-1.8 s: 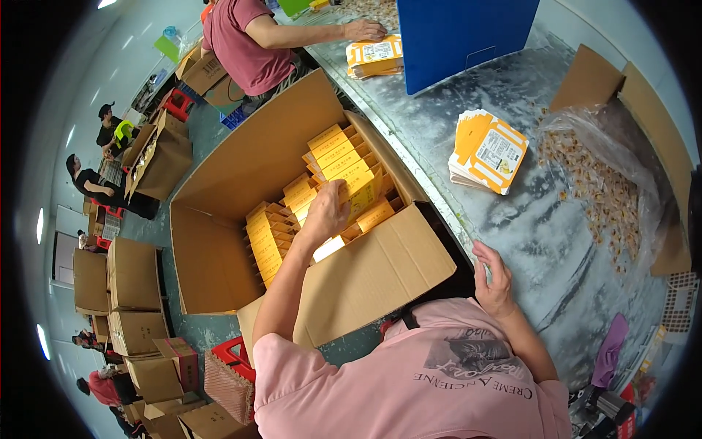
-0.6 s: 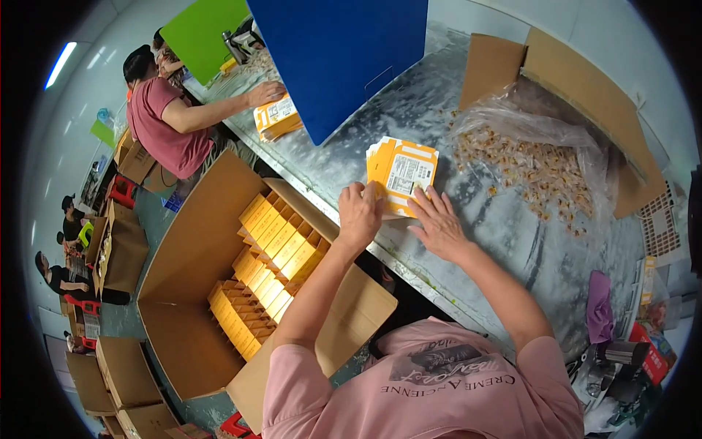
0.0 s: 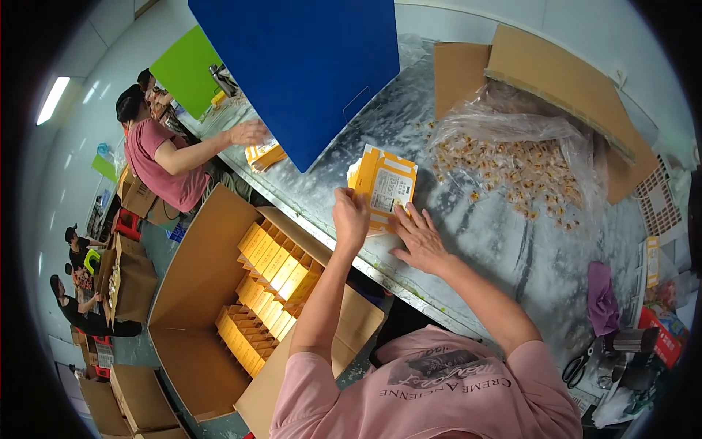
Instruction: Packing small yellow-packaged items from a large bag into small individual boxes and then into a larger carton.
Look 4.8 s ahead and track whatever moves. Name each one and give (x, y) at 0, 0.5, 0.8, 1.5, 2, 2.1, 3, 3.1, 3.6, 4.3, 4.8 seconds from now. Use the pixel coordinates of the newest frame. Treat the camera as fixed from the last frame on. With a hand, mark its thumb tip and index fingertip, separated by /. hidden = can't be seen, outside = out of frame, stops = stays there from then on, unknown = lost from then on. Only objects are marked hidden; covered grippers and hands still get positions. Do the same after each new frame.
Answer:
yellow printed small box: (385, 191) (457, 271) (466, 294) (477, 315) (456, 279) (464, 281) (454, 279) (451, 279) (452, 278) (448, 277) (459, 281)
bunch of wrapped yellow candies: hidden hidden hidden hidden (528, 197) (520, 202) (496, 248) (496, 248) (493, 252) (495, 263) (495, 284)
left hand: (364, 196)/(351, 194) (440, 288)/(424, 266) (447, 288)/(429, 263) (435, 286)/(435, 293) (409, 275)/(403, 268) (421, 287)/(402, 269) (421, 307)/(435, 255) (420, 309)/(432, 257) (425, 308)/(433, 257) (425, 308)/(432, 257) (430, 310)/(443, 260)
right hand: (396, 251)/(393, 220) (452, 274)/(463, 259) (473, 293)/(482, 273) (473, 293)/(473, 286) (512, 204)/(520, 185) (508, 211)/(516, 192) (513, 289)/(521, 264) (515, 290)/(520, 275) (475, 270)/(493, 239) (486, 266)/(495, 250) (480, 300)/(487, 268)

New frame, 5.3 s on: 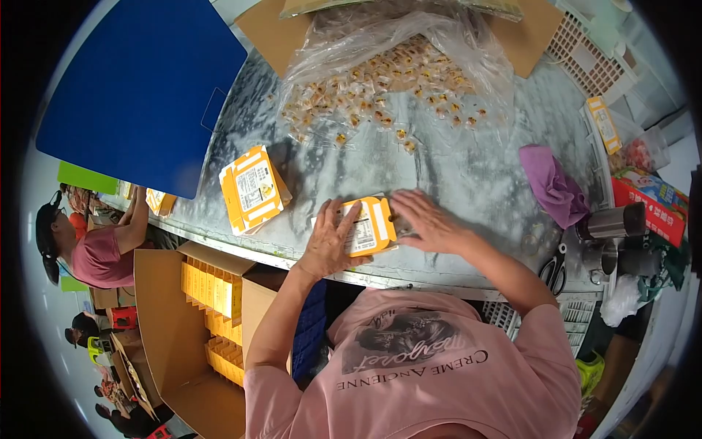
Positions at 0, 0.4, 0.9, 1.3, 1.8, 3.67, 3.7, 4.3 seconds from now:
yellow printed small box: (364, 227) (362, 230) (356, 227) (335, 223) (378, 226) (330, 275) (323, 274) (285, 272)
bunch of wrapped yellow candies: (403, 221) (405, 221) (384, 218) hidden hidden hidden hidden hidden
left hand: (363, 261)/(358, 202) (363, 263)/(355, 205) (359, 259)/(348, 203) (360, 251)/(302, 212) (361, 223)/(343, 200) (318, 278)/(274, 259) (309, 279)/(265, 260) (248, 306)/(242, 293)
right hand: (400, 246)/(392, 200) (419, 241)/(415, 199) (387, 213)/(377, 205) (411, 228)/(412, 197) (401, 212)/(397, 185) (347, 275)/(352, 220) (342, 276)/(346, 221) (283, 249)/(279, 259)

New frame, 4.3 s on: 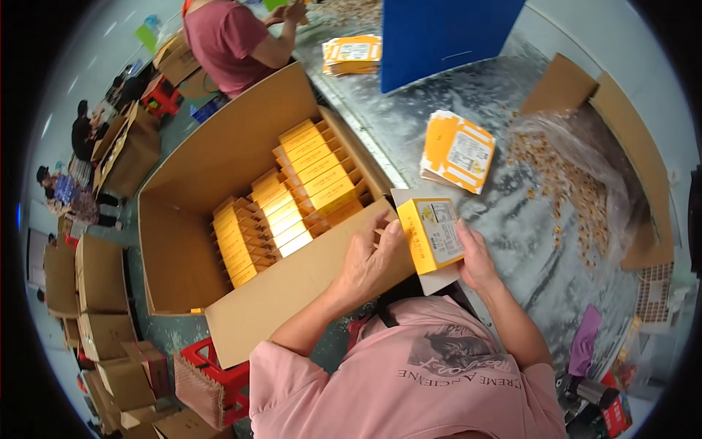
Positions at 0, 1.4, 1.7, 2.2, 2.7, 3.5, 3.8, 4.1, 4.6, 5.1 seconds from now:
yellow printed small box: (433, 234) (337, 193) (340, 188) (346, 208) stops
yellow printed small box: (465, 155) (467, 153) (464, 157) (456, 157) (452, 155) (450, 160) (451, 157) (459, 165) (510, 243) (499, 261)
left hand: (395, 228)/(384, 210) (335, 212)/(331, 199) (346, 205)/(342, 190) (432, 155)/(426, 146) (432, 162)/(419, 150) (433, 166)/(421, 149) (433, 163)/(418, 145) (431, 153)/(422, 143) (501, 241)/(495, 220) (505, 238)/(501, 230)
right hand: (460, 220)/(441, 220) (446, 181)/(439, 178) (471, 183)/(483, 163) (469, 176)/(480, 166) (472, 172)/(481, 161) (471, 161)/(479, 158) (482, 155)/(487, 154) (479, 178)/(486, 168) (535, 246)/(550, 228) (535, 250)/(525, 243)

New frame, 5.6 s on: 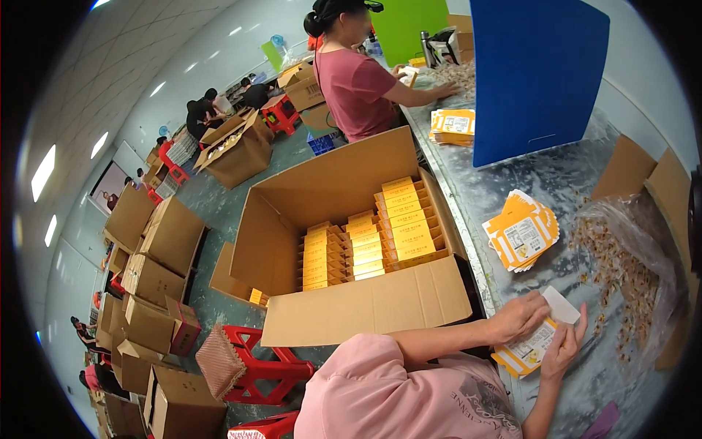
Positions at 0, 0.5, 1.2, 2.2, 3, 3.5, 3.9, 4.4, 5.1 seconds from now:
yellow printed small box: (533, 336) (550, 330) (538, 321) (514, 337) stops
bunch of wrapped yellow candies: hidden hidden (610, 288) (569, 329) (559, 342) (552, 348) (545, 363) stops
left hand: (546, 307)/(543, 304) (535, 309)/(532, 294) (514, 351)/(550, 312) (495, 359)/(525, 313) stops
right hand: (566, 327)/(564, 317) (567, 337)/(570, 329) (602, 280)/(618, 267) (550, 383)/(572, 370) (573, 340)/(580, 327) (562, 336)/(569, 327) (561, 341)/(563, 329) (531, 391)/(549, 380) (585, 343)/(596, 334)

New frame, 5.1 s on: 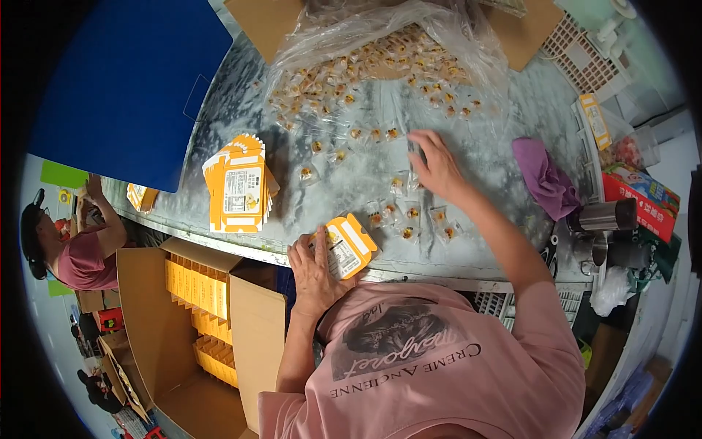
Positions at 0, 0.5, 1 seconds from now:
yellow printed small box: (344, 247) (343, 232) (359, 226)
left hand: (358, 274)/(321, 228) (351, 261)/(320, 208) (365, 259)/(344, 199)
right hand: (412, 157)/(411, 139) (433, 240)/(425, 182) (403, 234)/(397, 183)

